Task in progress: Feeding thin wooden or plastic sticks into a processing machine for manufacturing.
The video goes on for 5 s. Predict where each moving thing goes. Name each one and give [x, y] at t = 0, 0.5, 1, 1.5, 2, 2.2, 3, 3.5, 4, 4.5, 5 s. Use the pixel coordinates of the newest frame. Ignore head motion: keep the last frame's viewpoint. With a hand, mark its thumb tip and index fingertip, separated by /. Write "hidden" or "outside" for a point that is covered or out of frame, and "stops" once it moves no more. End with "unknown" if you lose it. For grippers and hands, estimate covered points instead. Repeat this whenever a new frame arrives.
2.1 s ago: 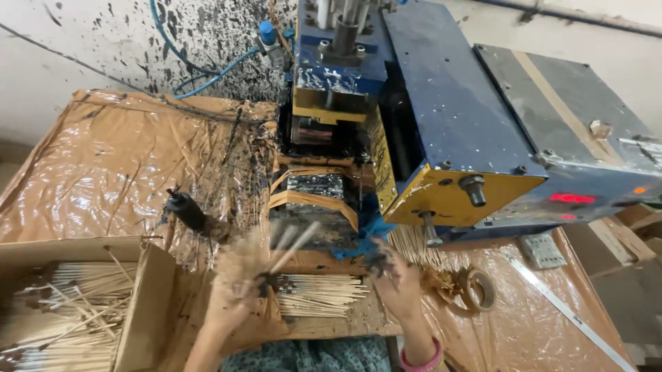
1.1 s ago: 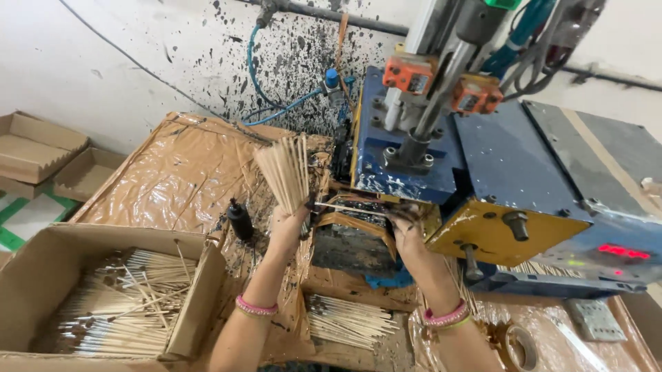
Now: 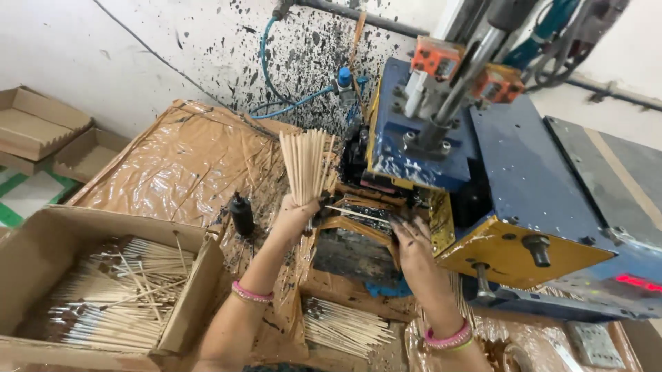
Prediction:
bundle of thin wooden sticks: [304, 170] [295, 186] [351, 282] [308, 171] [304, 180] [276, 215] [309, 174] [310, 181] [250, 269] [290, 181] [306, 175]
thin wooden stick: hidden hidden [388, 292] [358, 215] [366, 215] [416, 232] hidden hidden hidden hidden hidden
left hand: [317, 203]/[320, 201] [311, 219]/[315, 213] [329, 297]/[338, 287] [319, 202]/[320, 204] [321, 210]/[325, 207] [292, 248]/[295, 240] [317, 209]/[322, 203] [325, 214]/[329, 213] [273, 284]/[277, 277] [308, 217]/[309, 215] [321, 208]/[325, 207]
right hand: [401, 239]/[391, 223] [416, 245]/[410, 236] [413, 303]/[418, 279] [405, 241]/[393, 225] [409, 247]/[406, 230] [456, 282]/[456, 272] [394, 245]/[393, 226] [407, 245]/[403, 230] [447, 304]/[457, 294] [392, 245]/[384, 234] [406, 249]/[406, 238]

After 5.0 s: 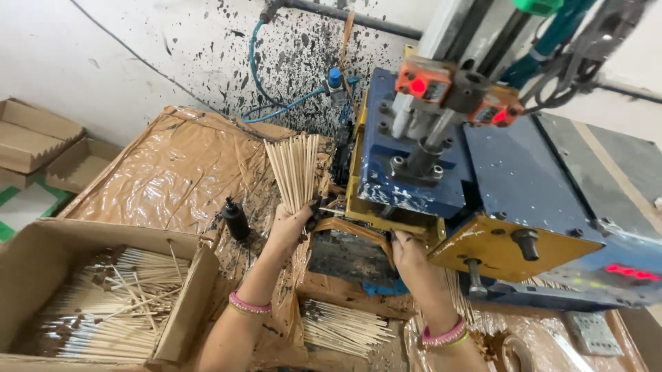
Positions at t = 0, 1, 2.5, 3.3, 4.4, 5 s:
bundle of thin wooden sticks: [295, 176] [276, 189] [293, 199] [266, 188] [297, 170] [258, 209]
thin wooden stick: hidden hidden [347, 241] [375, 220] hidden hidden
left hand: [312, 207]/[316, 206] [297, 219]/[296, 215] [303, 231]/[308, 220] [290, 215]/[294, 214] [313, 201]/[316, 202] [280, 234]/[286, 232]
right hand: [399, 244]/[399, 233] [390, 243]/[384, 231] [393, 256]/[393, 243] [425, 252]/[420, 241] [398, 239]/[387, 218] [458, 276]/[461, 266]

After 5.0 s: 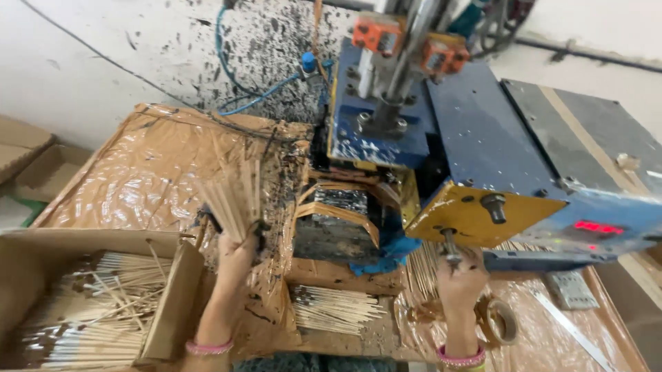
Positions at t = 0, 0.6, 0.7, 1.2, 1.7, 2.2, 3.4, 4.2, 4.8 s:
bundle of thin wooden sticks: [233, 207] [268, 191] [257, 167] [272, 161] [206, 244] [257, 204] [232, 233] [262, 160] [227, 244]
thin wooden stick: hidden [325, 231] [317, 206] [310, 195] hidden hidden hidden hidden hidden
left hand: [259, 230]/[265, 227] [275, 227]/[283, 209] [273, 202]/[277, 195] [289, 190]/[293, 195] [231, 266]/[235, 264] [271, 235]/[275, 227] [259, 254]/[264, 252] [285, 189]/[288, 191] [243, 261]/[242, 251]
right hand: [441, 252]/[443, 242] [370, 239]/[369, 229] [360, 221]/[354, 211] [378, 224]/[372, 206] [451, 265]/[454, 251] [369, 239]/[368, 224] [436, 261]/[448, 248] [373, 220]/[361, 200] [448, 258]/[448, 248]

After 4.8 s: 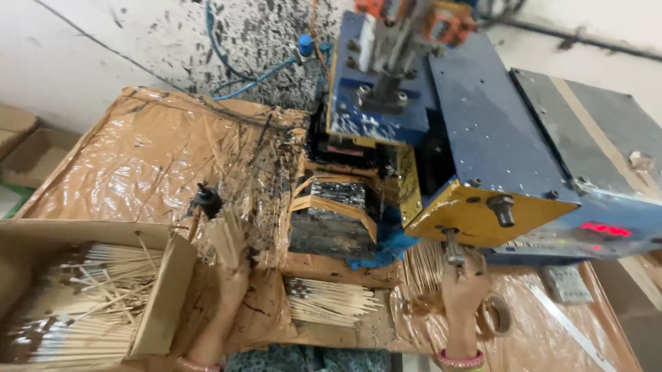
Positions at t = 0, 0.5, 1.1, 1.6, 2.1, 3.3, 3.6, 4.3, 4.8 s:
bundle of thin wooden sticks: [228, 240] [288, 227] [266, 149] [217, 211] [272, 201] [217, 246] [306, 236] [258, 152] [229, 220]
thin wooden stick: hidden [337, 249] [310, 189] hidden hidden hidden hidden hidden hidden
thin wooden stick: hidden hidden hidden hidden hidden hidden [352, 245] [322, 190] hidden
left hand: [243, 257]/[243, 247] [293, 255]/[299, 243] [289, 180]/[289, 180] [243, 233]/[247, 232] [286, 233]/[289, 219] [237, 261]/[240, 268] [300, 262]/[295, 248] [283, 183]/[285, 187] [252, 240]/[258, 244]
right hand: [455, 258]/[455, 247] [380, 249]/[379, 239] [377, 219]/[371, 203] [458, 255]/[464, 243] [387, 245]/[386, 234] [445, 264]/[451, 253] [374, 248]/[374, 233] [368, 210]/[358, 193] [453, 267]/[458, 262]

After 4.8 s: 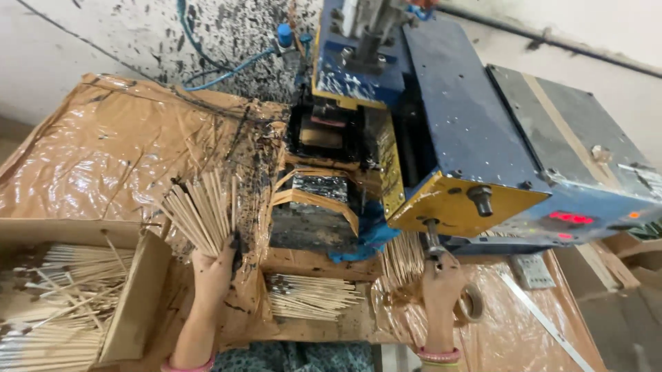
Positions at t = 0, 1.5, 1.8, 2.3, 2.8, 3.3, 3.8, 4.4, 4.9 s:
bundle of thin wooden sticks: [204, 217] [187, 215] [311, 254] [247, 137] [221, 162] [296, 246] [237, 134] [227, 215] [299, 263]
thin wooden stick: hidden hidden [345, 260] [302, 185] [313, 186] hidden hidden hidden hidden
thin wooden stick: hidden hidden hidden hidden hidden [334, 253] [295, 182] [340, 188] hidden
left hand: [229, 238]/[236, 241] [214, 237]/[219, 236] [292, 269]/[294, 262] [263, 171]/[268, 168] [248, 189]/[253, 191] [285, 264]/[292, 247] [258, 170]/[261, 177] [235, 231]/[237, 216] [283, 285]/[276, 281]
right hand: [431, 261]/[437, 255] [426, 255]/[433, 248] [371, 260]/[376, 239] [348, 203]/[337, 187] [365, 211]/[356, 201] [367, 263]/[372, 242] [337, 207]/[329, 186] [390, 224]/[389, 222] [350, 264]/[350, 247]

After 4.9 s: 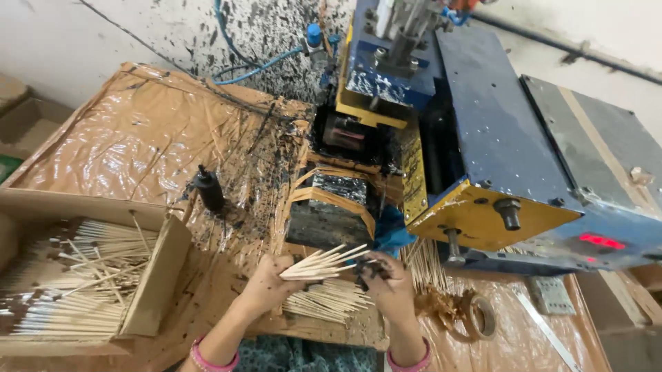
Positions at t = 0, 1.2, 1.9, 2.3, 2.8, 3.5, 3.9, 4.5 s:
bundle of thin wooden sticks: [319, 265] [225, 235] [264, 139] [273, 142] [217, 221] [262, 136] [266, 149] [274, 257]
left hand: [301, 285]/[294, 280] [236, 254]/[238, 248] [281, 171]/[280, 172] [291, 173]/[294, 172] [241, 240]/[251, 238] [283, 171]/[284, 172] [283, 181]/[285, 187] [265, 274]/[268, 267]
right hand: [369, 271]/[372, 254] [443, 264]/[445, 255] [367, 212]/[357, 199] [375, 213]/[367, 194] [457, 272]/[465, 259] [362, 204]/[350, 187] [368, 203]/[364, 188] [391, 272]/[398, 255]

